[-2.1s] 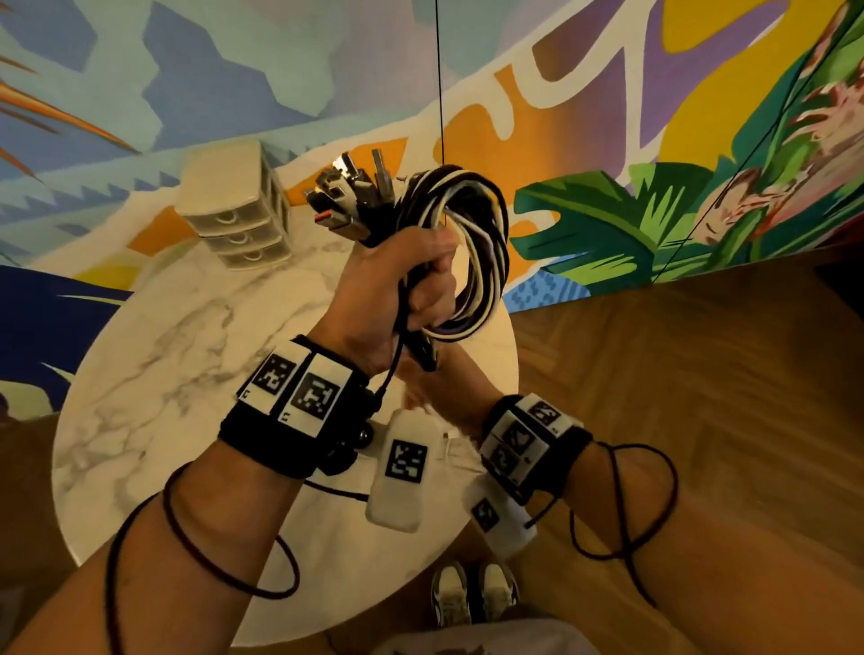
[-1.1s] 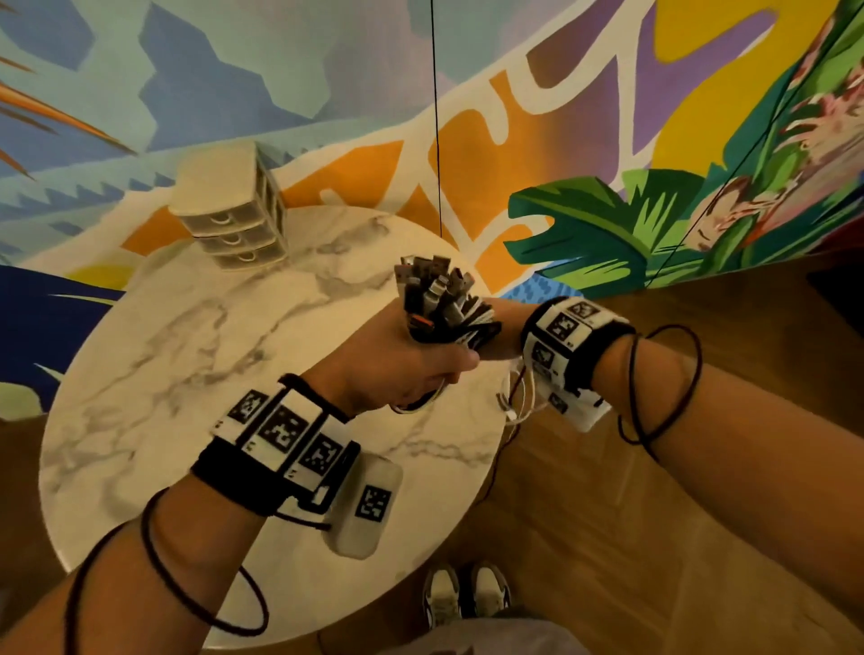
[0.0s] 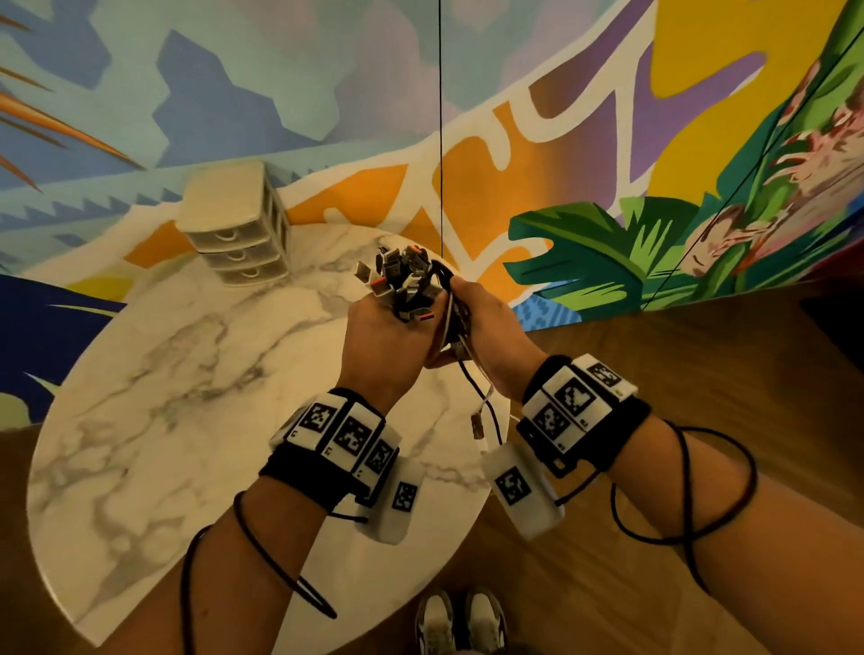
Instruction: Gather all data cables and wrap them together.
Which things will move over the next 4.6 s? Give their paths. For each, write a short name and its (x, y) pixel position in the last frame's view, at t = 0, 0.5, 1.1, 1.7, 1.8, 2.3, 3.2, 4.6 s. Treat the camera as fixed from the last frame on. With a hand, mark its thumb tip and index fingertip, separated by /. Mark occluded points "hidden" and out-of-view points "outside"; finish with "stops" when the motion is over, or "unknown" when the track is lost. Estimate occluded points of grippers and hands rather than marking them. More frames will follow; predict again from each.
bundle of black and white data cables: (412, 290) (393, 297) (379, 313) (391, 334) (398, 351) (349, 291) (343, 246) (392, 267)
left hand: (442, 288)/(449, 288) (438, 287)/(443, 284) (402, 311)/(417, 303) (412, 341)/(439, 329) (420, 367)/(441, 359) (382, 319)/(396, 302) (388, 280)/(398, 231) (424, 270)/(436, 256)
right hand: (453, 275)/(424, 310) (421, 323)/(421, 324) (409, 357)/(445, 329) (415, 423)/(436, 433) (430, 409)/(450, 413) (544, 415)/(552, 432) (646, 508)/(648, 501) (397, 388)/(417, 415)

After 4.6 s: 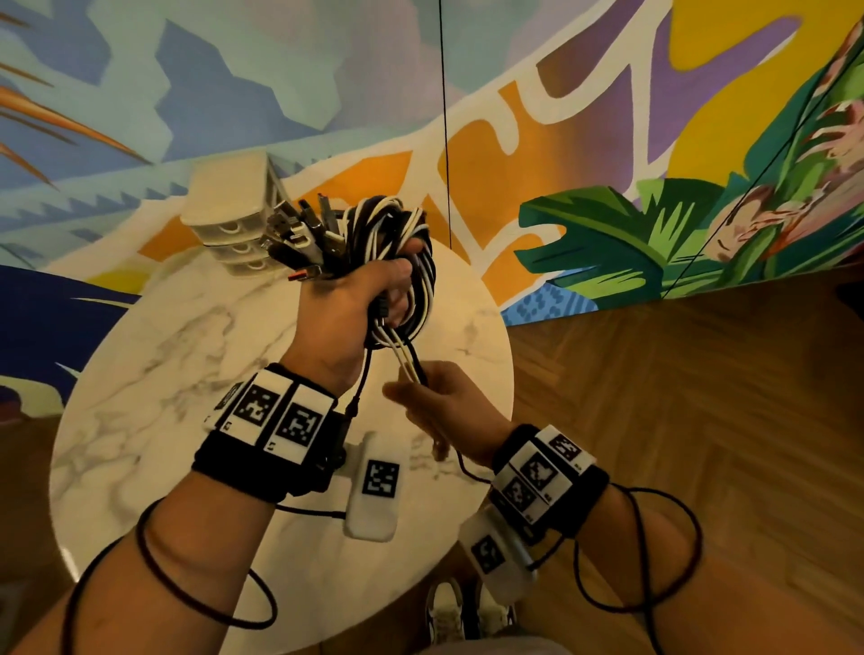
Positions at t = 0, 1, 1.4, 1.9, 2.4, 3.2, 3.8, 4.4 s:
bundle of black and white data cables: (375, 259) (429, 380) (374, 332) (382, 319) (361, 297) (380, 327) (397, 347) (413, 373)
left hand: (405, 263)/(420, 248) (440, 432)/(463, 383) (404, 376)/(418, 341) (413, 343)/(424, 325) (390, 310)/(408, 292) (383, 344)/(421, 332) (398, 366)/(432, 357) (422, 405)/(411, 375)
right hand: (385, 383)/(404, 411) (456, 331)/(479, 347) (487, 377)/(511, 390) (516, 382)/(529, 403) (384, 410)/(398, 395) (454, 400)/(462, 397) (432, 400)/(447, 410) (442, 327)/(466, 357)

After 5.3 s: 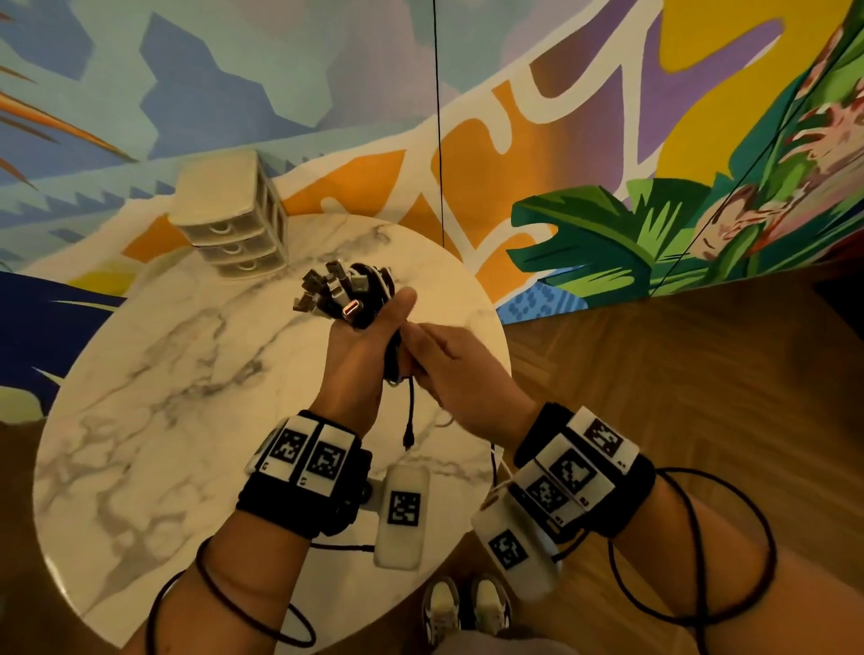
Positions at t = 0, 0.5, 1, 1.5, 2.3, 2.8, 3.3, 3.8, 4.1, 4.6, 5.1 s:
bundle of black and white data cables: (365, 304) (391, 319) (396, 367) (340, 331) (355, 330) (405, 396) (393, 349) (380, 359) (374, 359) (352, 358) (361, 366)
left hand: (409, 291)/(408, 304) (405, 327)/(435, 281) (404, 414)/(436, 388) (362, 362)/(372, 344) (371, 338)/(382, 303) (408, 426)/(409, 430) (420, 381)/(415, 343) (414, 379)/(417, 369) (402, 375)/(407, 348) (360, 370)/(366, 365) (369, 375)/(375, 362)
right hand: (404, 321)/(411, 372) (419, 411)/(435, 432) (449, 353)/(480, 358) (391, 321)/(421, 358) (361, 435)/(390, 466) (445, 378)/(452, 382) (437, 356)/(428, 375) (413, 364)/(400, 389) (406, 352)/(394, 376) (465, 339)/(464, 368) (420, 357)/(379, 373)

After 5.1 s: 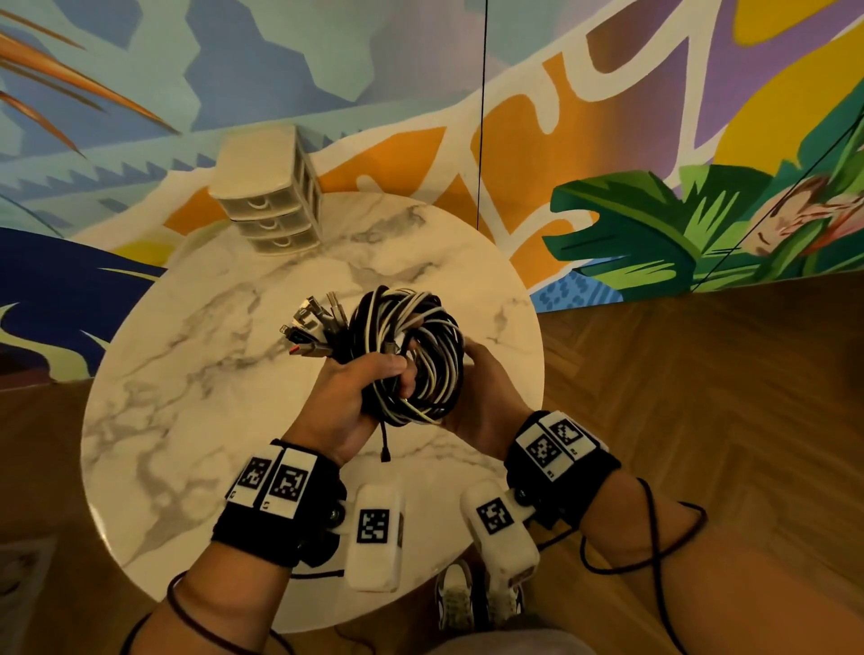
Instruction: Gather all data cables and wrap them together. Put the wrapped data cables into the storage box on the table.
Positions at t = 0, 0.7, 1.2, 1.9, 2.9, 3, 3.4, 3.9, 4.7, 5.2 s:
bundle of black and white data cables: (397, 351) (396, 381) (372, 381) (216, 296) (192, 257) (197, 250) (220, 223) (251, 250) (267, 264) (270, 266)
clear plastic drawer: (285, 240) (285, 240) (285, 240) (285, 240) (260, 251) (268, 251) (241, 254) stops
left hand: (407, 362)/(412, 348) (402, 396)/(409, 354) (378, 389)/(380, 353) (218, 306)/(221, 279) (180, 259)/(196, 249) (185, 252)/(202, 243) (214, 228)/(221, 215) (251, 256)/(252, 239) (263, 266)/(265, 251) (272, 267)/(278, 255)
right hand: (456, 345)/(412, 358) (420, 330)/(394, 355) (388, 332)/(373, 366) (278, 259)/(260, 295) (264, 295)/(266, 282) (275, 283)/(275, 270) (264, 286)/(276, 304) (292, 248)/(270, 271) (291, 269)/(298, 248) (287, 252)/(289, 232)

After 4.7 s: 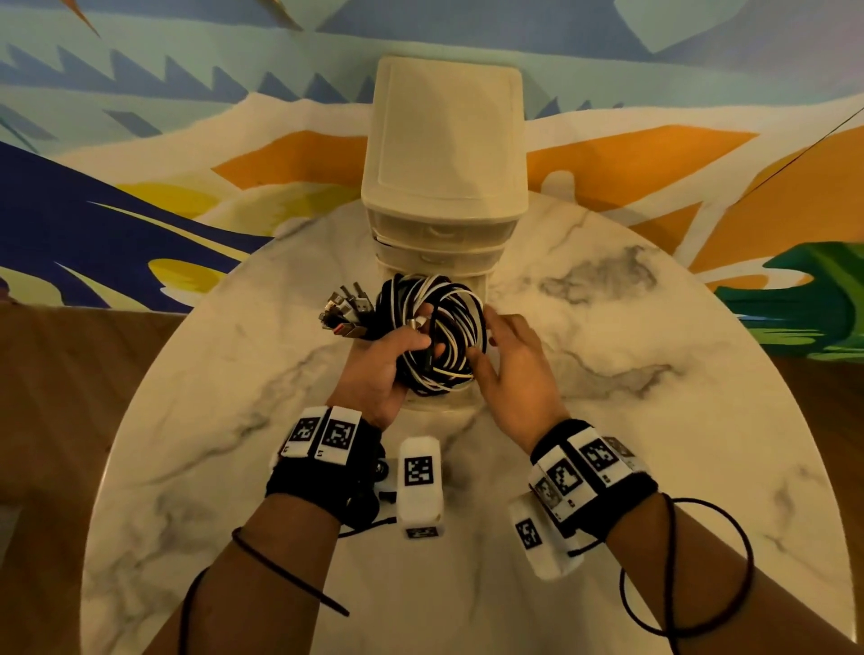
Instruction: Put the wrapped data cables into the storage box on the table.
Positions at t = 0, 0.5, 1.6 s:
bundle of black and white data cables: (427, 332) (432, 336) (428, 355)
left hand: (425, 339)/(431, 310) (437, 339)/(448, 318) (446, 346)/(449, 324)
right hand: (469, 350)/(479, 308) (483, 334)/(481, 286) (399, 264)/(392, 264)

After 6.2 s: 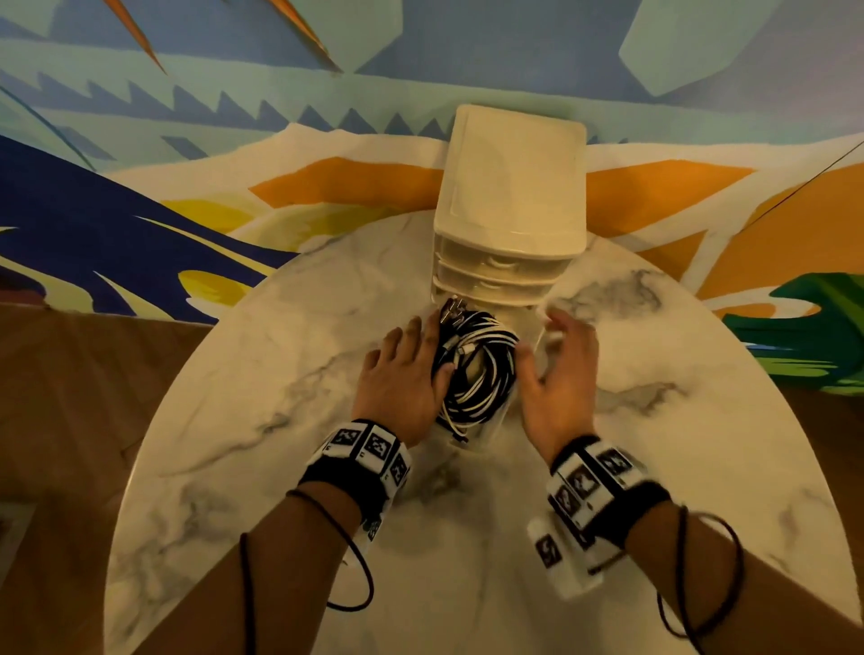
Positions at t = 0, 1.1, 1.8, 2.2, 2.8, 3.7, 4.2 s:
left hand: (450, 360)/(430, 308) (453, 321)/(450, 307) (471, 326)/(459, 305) (455, 321)/(455, 304) (458, 322)/(452, 326) (449, 313)/(455, 304) (458, 318)/(453, 299)
right hand: (518, 339)/(541, 308) (523, 355)/(529, 332) (473, 350)/(478, 319) (469, 345)/(483, 326) (469, 353)/(472, 316) (470, 352)/(475, 313) (467, 356)/(473, 326)

